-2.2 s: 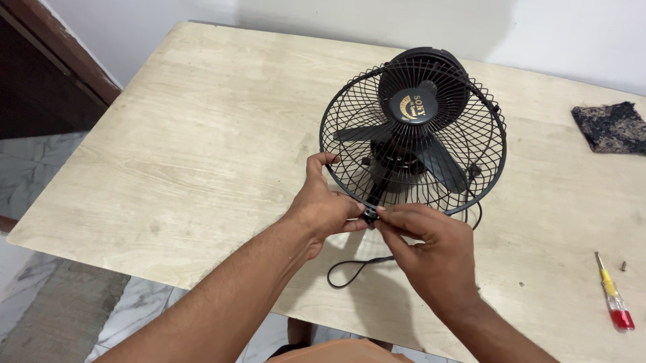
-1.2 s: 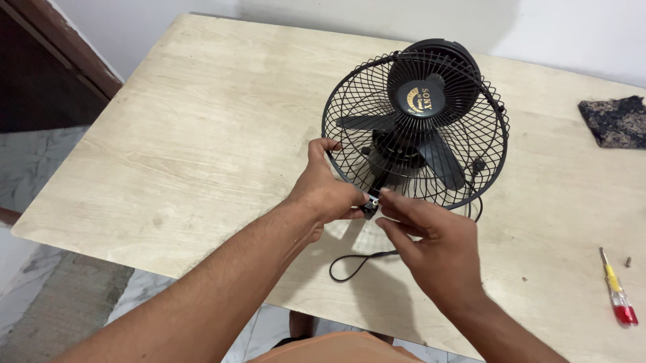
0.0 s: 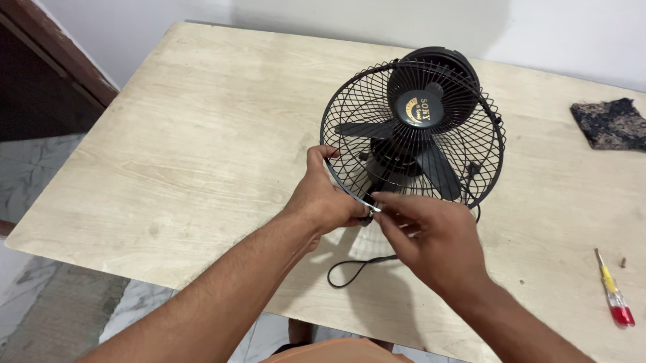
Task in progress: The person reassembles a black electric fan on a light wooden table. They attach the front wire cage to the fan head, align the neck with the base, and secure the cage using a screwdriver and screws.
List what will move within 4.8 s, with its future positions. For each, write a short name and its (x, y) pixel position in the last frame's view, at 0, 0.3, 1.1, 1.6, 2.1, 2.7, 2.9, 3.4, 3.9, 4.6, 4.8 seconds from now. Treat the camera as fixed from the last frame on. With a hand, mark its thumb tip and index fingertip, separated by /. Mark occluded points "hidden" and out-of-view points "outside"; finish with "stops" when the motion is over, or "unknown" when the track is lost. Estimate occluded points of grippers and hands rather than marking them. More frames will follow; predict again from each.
black electric fan: (412, 136) (413, 136) (410, 134) (411, 136) (409, 134) (407, 133) (406, 133) (404, 131) (405, 126) stops
yellow and red screwdriver: (612, 291) (612, 291) (612, 291) (610, 275) (591, 264) (456, 205) (416, 210) (397, 194) (368, 189) (384, 180) (385, 180)
left hand: (364, 213)/(331, 154) (367, 215)/(332, 154) (356, 211)/(326, 152) (356, 211)/(326, 153) (354, 209)/(323, 151) stops
right hand: (381, 219)/(379, 198) (374, 215)/(376, 211) (414, 214)/(430, 218) (562, 295)/(582, 282) (572, 280)/(584, 272) (463, 212)/(459, 201) (425, 217)/(426, 205) (413, 210)/(399, 195) (372, 182)/(381, 176) (394, 171)/(396, 174) (396, 172)/(400, 175)

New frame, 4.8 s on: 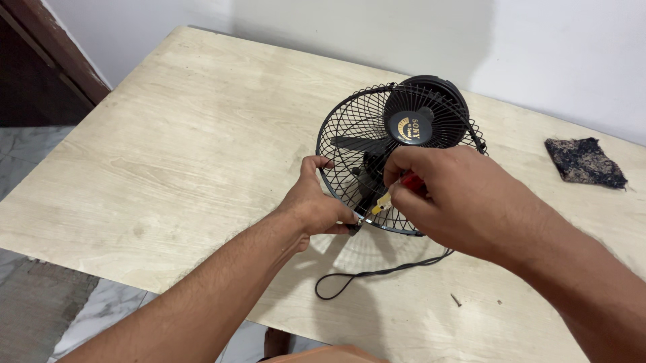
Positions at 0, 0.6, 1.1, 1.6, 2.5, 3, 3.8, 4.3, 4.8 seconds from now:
black electric fan: (402, 146) (403, 144) (402, 133) (405, 144) (403, 139) (408, 139) (411, 162) (377, 144) (363, 140)
yellow and red screwdriver: (390, 198) (382, 199) (378, 191) (376, 201) (379, 195) (376, 204) (484, 169) (401, 245) (366, 226)
left hand: (350, 220)/(325, 163) (350, 221)/(325, 163) (351, 222)/(325, 164) (350, 223)/(326, 165) (353, 222)/(328, 166) (357, 226)/(332, 168) (354, 223)/(334, 167) (326, 212)/(296, 168) (322, 209)/(292, 169)
right hand: (396, 192)/(398, 195) (378, 192)/(398, 190) (358, 180)/(382, 167) (376, 195)/(396, 188) (382, 199)/(373, 187) (361, 191)/(404, 193) (494, 166)/(484, 168) (354, 250)/(358, 237) (330, 229)/(336, 218)

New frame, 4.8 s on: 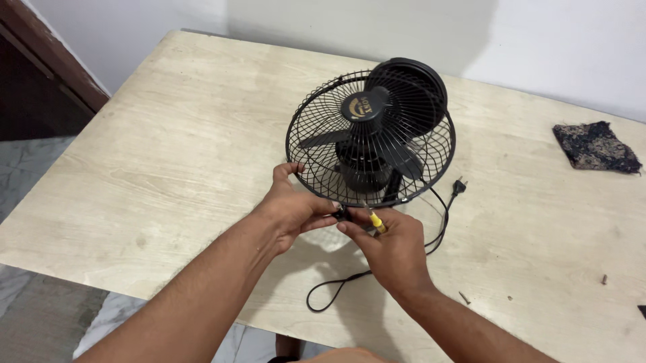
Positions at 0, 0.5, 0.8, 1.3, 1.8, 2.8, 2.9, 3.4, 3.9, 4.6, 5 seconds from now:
black electric fan: (371, 135) (399, 143) (414, 144) (431, 154) (432, 153) (429, 153) (427, 152) (428, 150) (429, 146) (433, 144) (440, 149)
yellow and red screwdriver: (378, 224) (393, 242) (405, 245) (418, 254) (420, 258) (437, 231) (442, 239) (435, 233) (427, 219) (442, 217) (442, 227)
left hand: (333, 208)/(300, 168) (359, 220)/(325, 173) (374, 223)/(337, 176) (387, 225)/(353, 174) (387, 219)/(358, 198) (382, 216)/(374, 197) (381, 215)/(373, 195) (388, 214)/(378, 196) (392, 211)/(383, 198) (403, 210)/(387, 194) (401, 213)/(386, 191)
right hand: (342, 227)/(348, 216) (366, 235)/(373, 221) (376, 239)/(383, 227) (390, 245)/(398, 235) (390, 246)/(400, 238) (441, 228)/(445, 234) (445, 237)/(449, 235) (438, 240)/(434, 232) (446, 225)/(425, 223) (440, 227)/(440, 215) (434, 231)/(445, 233)

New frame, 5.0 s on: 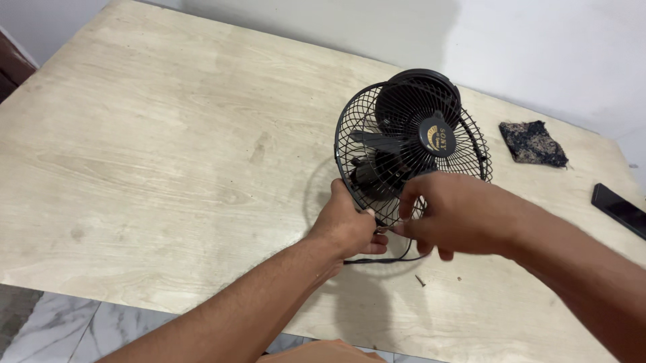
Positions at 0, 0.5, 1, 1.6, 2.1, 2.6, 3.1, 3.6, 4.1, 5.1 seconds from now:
black electric fan: (410, 149) (422, 163) (449, 193) (459, 192) (459, 193) (460, 193) (456, 196) (461, 195) (468, 193) (469, 194)
yellow and red screwdriver: (412, 226) (414, 247) (402, 259) (421, 277) (408, 271) (408, 274) (411, 286) (413, 270) (423, 269) (414, 311)
left hand: (371, 211)/(355, 188) (373, 229)/(353, 188) (369, 240)/(381, 211) (376, 242)/(382, 234) (385, 244)/(388, 235) (382, 243)/(388, 235) (379, 245)/(383, 238) (389, 246)/(391, 241) (395, 248)/(400, 232) (405, 253)/(404, 232)
right hand: (404, 231)/(414, 232) (401, 253)/(399, 240) (405, 268)/(399, 252) (405, 276)/(411, 259) (411, 275)/(402, 274) (409, 286)/(408, 274) (413, 276)/(398, 280) (418, 277)/(416, 278) (426, 271)/(415, 273) (412, 312)/(406, 302)

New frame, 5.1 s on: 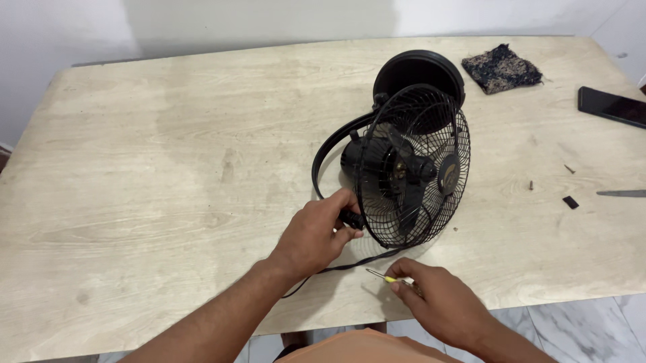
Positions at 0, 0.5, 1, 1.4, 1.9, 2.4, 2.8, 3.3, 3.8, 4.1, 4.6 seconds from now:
black electric fan: (404, 153) (422, 134) (426, 135) (418, 132) (411, 134) (415, 134) (416, 134) (409, 132) (408, 136) (409, 138) (416, 141)
yellow and red screwdriver: (398, 281) (424, 252) (453, 250) (446, 209) (414, 179) (409, 191) (409, 187) (412, 186) (414, 192) (410, 196) (421, 200)
left hand: (361, 232)/(354, 212) (403, 178)/(391, 160) (400, 182)/(392, 166) (381, 182)/(381, 167) (380, 183)/(381, 172) (377, 183)/(376, 183) (374, 178)/(372, 180) (374, 188)/(342, 164) (372, 180)/(382, 195) (376, 180)/(373, 194) (385, 181)/(379, 194)
right hand: (393, 284)/(391, 274) (425, 258)/(424, 251) (448, 252)/(444, 247) (428, 213)/(426, 217) (389, 187)/(396, 177) (387, 198)/(392, 170) (382, 196)/(390, 167) (387, 195)/(395, 173) (390, 202)/(398, 187) (384, 211)/(395, 201) (391, 209)/(402, 196)

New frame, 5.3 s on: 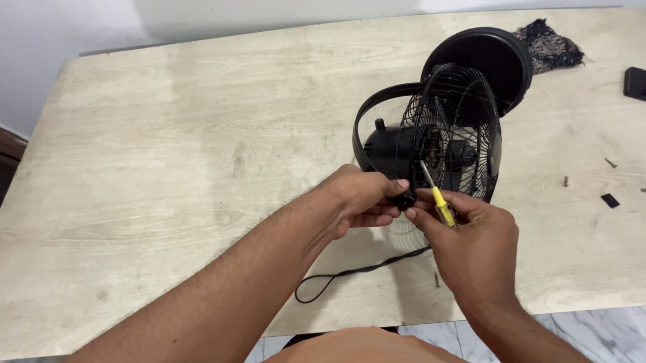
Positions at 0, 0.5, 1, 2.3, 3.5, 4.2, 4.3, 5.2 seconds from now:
black electric fan: (441, 129) (442, 125) (444, 128) (453, 137) (454, 136) (452, 133) (452, 133) (446, 130)
yellow and red screwdriver: (441, 204) (434, 204) (449, 196) (444, 227) (450, 223) (437, 214) (441, 219) (436, 191)
left hand: (406, 184)/(401, 201) (406, 185)/(402, 204) (413, 192)/(412, 198) (411, 196)/(407, 202) (411, 178)/(406, 198) (407, 174)/(406, 194) (405, 176)/(405, 196) (392, 176)/(400, 193)
right hand: (413, 212)/(419, 193) (412, 216)/(417, 198) (417, 209)/(425, 185) (458, 246)/(447, 220) (449, 240)/(445, 209) (448, 233)/(442, 212) (441, 235)/(443, 221) (406, 198)/(419, 192)

